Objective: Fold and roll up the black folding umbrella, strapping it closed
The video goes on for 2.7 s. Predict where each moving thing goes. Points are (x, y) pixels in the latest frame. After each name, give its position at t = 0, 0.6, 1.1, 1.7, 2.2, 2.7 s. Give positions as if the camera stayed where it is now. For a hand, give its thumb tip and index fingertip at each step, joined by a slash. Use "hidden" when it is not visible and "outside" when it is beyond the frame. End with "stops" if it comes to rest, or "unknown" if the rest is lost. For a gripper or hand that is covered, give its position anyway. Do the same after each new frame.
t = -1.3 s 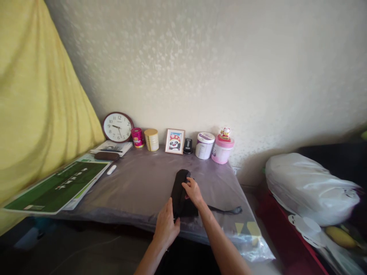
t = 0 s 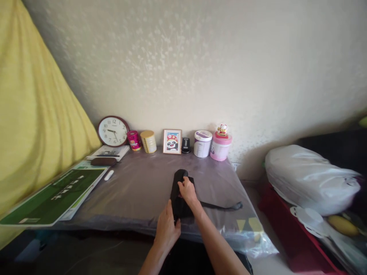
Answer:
right hand: (180, 182)/(181, 178) (175, 186)/(174, 184) (182, 189)/(178, 186) (190, 192)/(186, 183) (179, 184)/(182, 177) (180, 181)/(189, 175)

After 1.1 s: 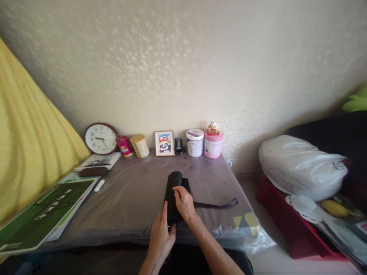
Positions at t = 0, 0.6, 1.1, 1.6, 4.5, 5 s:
right hand: (176, 191)/(172, 189) (185, 194)/(181, 185) (173, 187)/(177, 179) (174, 184)/(183, 176) (177, 186)/(183, 178) (177, 182)/(185, 176)

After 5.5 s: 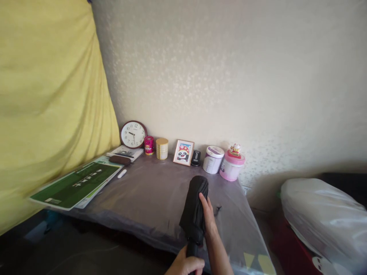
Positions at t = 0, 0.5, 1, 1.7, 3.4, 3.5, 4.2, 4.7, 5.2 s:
black folding umbrella: (194, 211) (198, 211) (198, 212) (199, 214) (200, 220) (200, 218) (200, 217) (199, 215) (194, 213)
left hand: (203, 263)/(200, 270) (199, 260)/(190, 231) (199, 262)/(191, 228) (195, 262)/(190, 221) (203, 262)/(201, 232) (202, 261)/(197, 229) (201, 241)/(188, 218) (194, 240)/(185, 208) (186, 235)/(187, 210)

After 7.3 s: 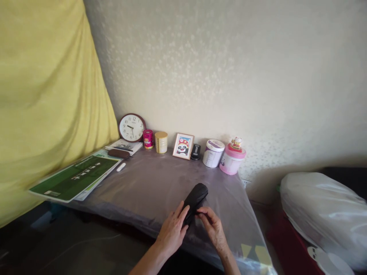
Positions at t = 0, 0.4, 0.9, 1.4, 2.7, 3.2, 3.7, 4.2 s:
black folding umbrella: (192, 205) (192, 205) (192, 205) (192, 206) (191, 207) (191, 207) (183, 205) (184, 205)
left hand: (183, 226)/(189, 206) (182, 227)/(190, 208) (181, 228)/(189, 209) (179, 233)/(189, 210) (167, 239)/(181, 214) (169, 239)/(181, 213) (166, 223)/(164, 205) (161, 222)/(168, 197)
right hand: (201, 214)/(198, 212) (198, 211)/(195, 210) (190, 202)/(185, 203) (189, 202)/(186, 202) (196, 204)/(191, 200) (203, 206)/(200, 201) (223, 215)/(219, 213) (222, 217)/(217, 214)

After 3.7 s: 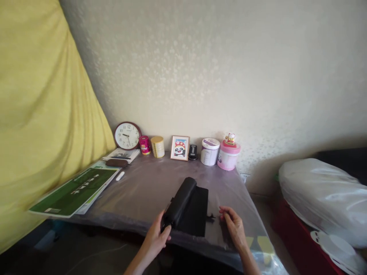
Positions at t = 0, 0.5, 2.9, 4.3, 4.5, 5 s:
black folding umbrella: (183, 205) (185, 205) (205, 203) (211, 209) stops
left hand: (169, 225)/(166, 208) (164, 225)/(168, 199) (193, 228)/(194, 208) (190, 230)/(197, 211) (190, 236)/(196, 215) (200, 233)/(202, 207)
right hand: (223, 211)/(220, 208) (223, 213)/(218, 210) (236, 218)/(237, 222) (199, 186)/(196, 188) stops

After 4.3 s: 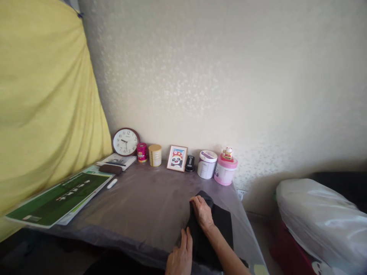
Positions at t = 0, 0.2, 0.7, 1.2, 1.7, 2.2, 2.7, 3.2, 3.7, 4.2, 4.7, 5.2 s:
left hand: (180, 252)/(190, 230) (179, 260)/(188, 234) (191, 257)/(195, 225) (183, 267)/(193, 226) (184, 267)/(194, 226) (183, 267)/(192, 225) (186, 265)/(191, 227) (184, 257)/(185, 225) (188, 260)/(195, 227) (186, 264)/(193, 227) (187, 258)/(189, 225) (184, 260)/(189, 225)
right hand: (193, 201)/(190, 202) (192, 202)/(189, 204) (191, 202)/(188, 204) (198, 198)/(195, 204) (231, 214)/(227, 211) (215, 216)/(213, 215) (195, 206)/(196, 205) (193, 206)/(190, 207) (189, 219)/(184, 218) (194, 205)/(190, 207) (214, 196)/(211, 195) (226, 215)/(225, 217)

